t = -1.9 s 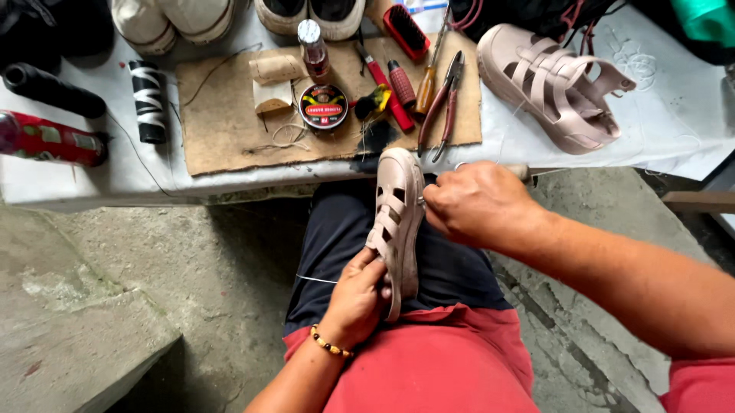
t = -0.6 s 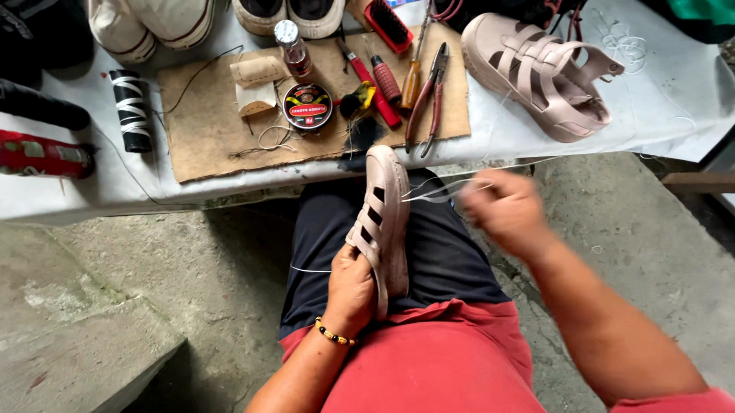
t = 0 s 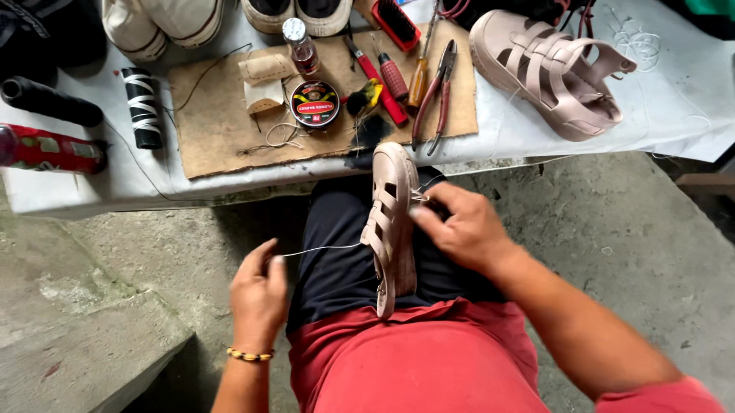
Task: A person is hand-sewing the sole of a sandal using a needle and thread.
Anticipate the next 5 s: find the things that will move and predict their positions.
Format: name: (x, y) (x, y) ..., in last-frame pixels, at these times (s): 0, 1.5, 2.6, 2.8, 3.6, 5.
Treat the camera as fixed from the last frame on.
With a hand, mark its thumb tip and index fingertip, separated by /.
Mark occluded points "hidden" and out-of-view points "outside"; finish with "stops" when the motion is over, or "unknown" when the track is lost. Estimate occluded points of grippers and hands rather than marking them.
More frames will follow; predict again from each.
pale pink strappy sandal: (393, 227) (394, 226) (392, 227) (391, 228) (388, 234) (391, 254)
wooden-handled stitching awl: (436, 206) (616, 203) hidden hidden (462, 203) (442, 225)
white sewing thread: (423, 195) (489, 171) (419, 199) (418, 200) (430, 181) (414, 185)
left hand: (276, 260)/(277, 241) (384, 272)/(361, 229) (350, 265)/(338, 287) (339, 268)/(324, 299) (381, 248)/(387, 237) (392, 278)/(393, 236)
right hand: (417, 211)/(421, 206) (684, 169)/(634, 190) (403, 215)/(427, 213) (402, 214)/(427, 214) (460, 206)/(449, 197) (447, 230)/(428, 216)

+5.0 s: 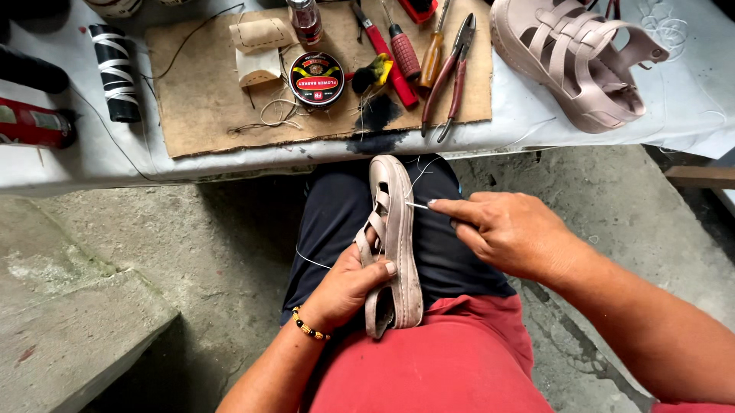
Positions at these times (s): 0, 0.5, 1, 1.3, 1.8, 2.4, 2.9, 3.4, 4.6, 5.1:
wooden-handled stitching awl: (450, 216) (427, 201) (422, 200) (419, 199) (421, 200) (417, 200) (441, 175) (467, 149) (489, 178) (434, 202)
white sewing thread: (423, 172) (423, 172) (423, 172) (336, 263) (422, 172) (306, 283) (309, 280) (310, 279) (443, 181) (315, 256)
left hand: (395, 269)/(396, 224) (397, 271)/(404, 242) (394, 264)/(402, 227) (314, 285)/(318, 281) (349, 283)/(365, 271) (236, 344)/(239, 329) (385, 257)/(388, 266) (394, 258)/(401, 233) (374, 277)/(388, 232) (238, 282)/(243, 247)
right hand: (455, 221)/(435, 205) (451, 208)/(442, 208) (439, 206)/(413, 203) (436, 201)/(435, 201) (436, 206)/(442, 203) (425, 206)/(438, 202) (411, 209)/(436, 205) (412, 208)/(433, 199) (492, 155)/(479, 178) (441, 209)/(423, 205)

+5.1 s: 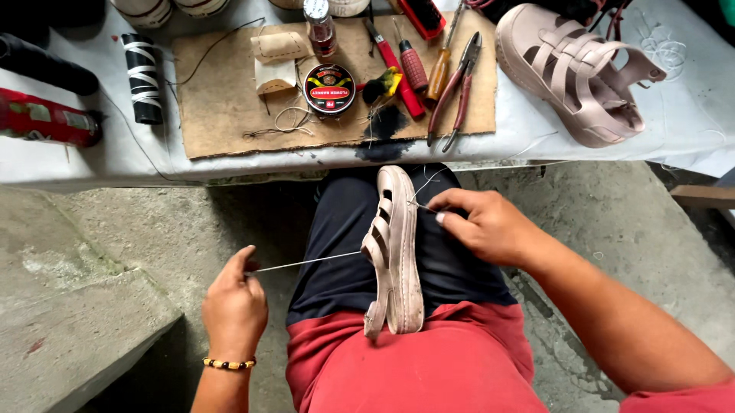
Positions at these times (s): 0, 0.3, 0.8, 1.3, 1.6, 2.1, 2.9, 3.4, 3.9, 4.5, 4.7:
wooden-handled stitching awl: (439, 211) (442, 203) (446, 210) (587, 210) (546, 208) hidden hidden (453, 229) (453, 230) (433, 218) (427, 216)
white sewing thread: (322, 259) (426, 197) (430, 204) (487, 182) (428, 187) (361, 261) (430, 199) (438, 195) stops
left hand: (247, 281)/(252, 248) (339, 277)/(341, 246) (369, 277)/(366, 247) (370, 275)/(367, 246) (369, 275)/(366, 243) (364, 272)/(356, 274) (376, 287)/(374, 263) (410, 279)/(405, 236) (404, 283)/(401, 230) (406, 283)/(407, 237) (405, 284)/(405, 236)
right hand: (445, 218)/(428, 213) (450, 207)/(436, 201) (456, 217)/(441, 208) (621, 177)/(610, 152) (552, 180)/(546, 198) (407, 228)/(423, 215) (443, 201)/(442, 183) (460, 242)/(445, 215) (463, 238)/(441, 220) (461, 226)/(444, 222) (453, 224)/(446, 224)

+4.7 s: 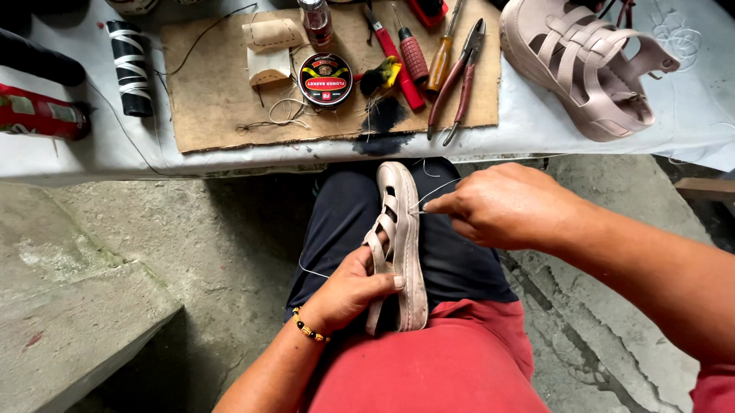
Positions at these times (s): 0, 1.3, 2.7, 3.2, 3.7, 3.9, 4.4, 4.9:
wooden-handled stitching awl: (427, 211) hidden (451, 219) (444, 203) (443, 210) (447, 216) (594, 213) hidden
white sewing thread: (436, 189) (319, 272) (428, 200) (428, 201) (431, 203) (433, 204) (483, 180) (464, 176)
left hand: (404, 280)/(405, 230) (390, 253)/(393, 224) (288, 285)/(301, 250) (342, 276)/(341, 244) (369, 275)/(366, 241) (370, 274)/(368, 241) (369, 273)/(363, 240) (368, 271)/(362, 244)
right hand: (454, 219)/(447, 219) (420, 213)/(440, 208) (447, 216)/(434, 222) (457, 212)/(437, 202) (459, 218)/(442, 209) (457, 221)/(440, 219) (635, 172)/(624, 123) (405, 230)/(424, 212)

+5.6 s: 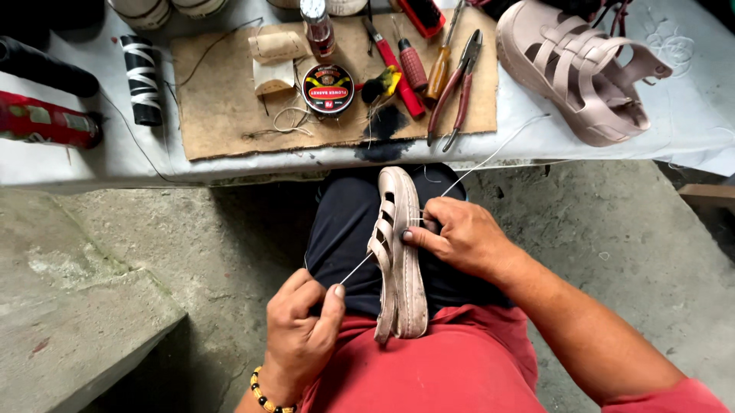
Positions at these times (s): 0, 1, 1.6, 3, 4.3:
wooden-handled stitching awl: hidden (453, 234) (438, 226) (429, 218) (486, 200)
white sewing thread: (452, 186) (436, 186) (436, 186) (361, 278) (433, 196)
left hand: (336, 284)/(316, 320) (400, 294)/(405, 240) (398, 296)/(404, 240) (314, 331)/(323, 324) (383, 267)/(395, 242)
right hand: (406, 235)/(435, 231) (467, 247)/(441, 223) (465, 241)/(439, 222) (441, 226)/(441, 221) (421, 228)/(473, 213)

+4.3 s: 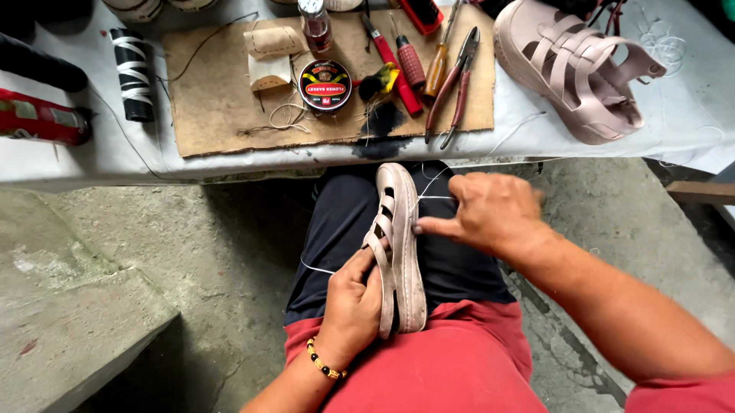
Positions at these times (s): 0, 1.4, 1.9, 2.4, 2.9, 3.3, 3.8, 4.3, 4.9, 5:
wooden-handled stitching awl: (482, 197) (453, 218) (581, 200) (533, 200) (491, 201) (460, 201) (449, 239) (444, 235) (415, 222) hidden
white sewing thread: (430, 193) (435, 212) (448, 187) (420, 213) (417, 218) (435, 200) stops
left hand: (380, 264)/(392, 239) (370, 268)/(366, 238) (367, 268)/(364, 238) (370, 274)/(351, 294) (359, 287)/(339, 319) (399, 273)/(402, 271) (400, 279)/(400, 257) (401, 281)/(401, 258) (402, 284)/(403, 258) (402, 286)/(405, 269)
right hand: (418, 225)/(470, 210) (457, 226)/(443, 224) (616, 163)/(603, 156) (399, 236)/(430, 230) (403, 234)/(431, 233) (463, 204)/(446, 190) (462, 250)/(442, 227) (462, 250)/(442, 231) (439, 237)/(434, 231) (443, 233)/(433, 226)

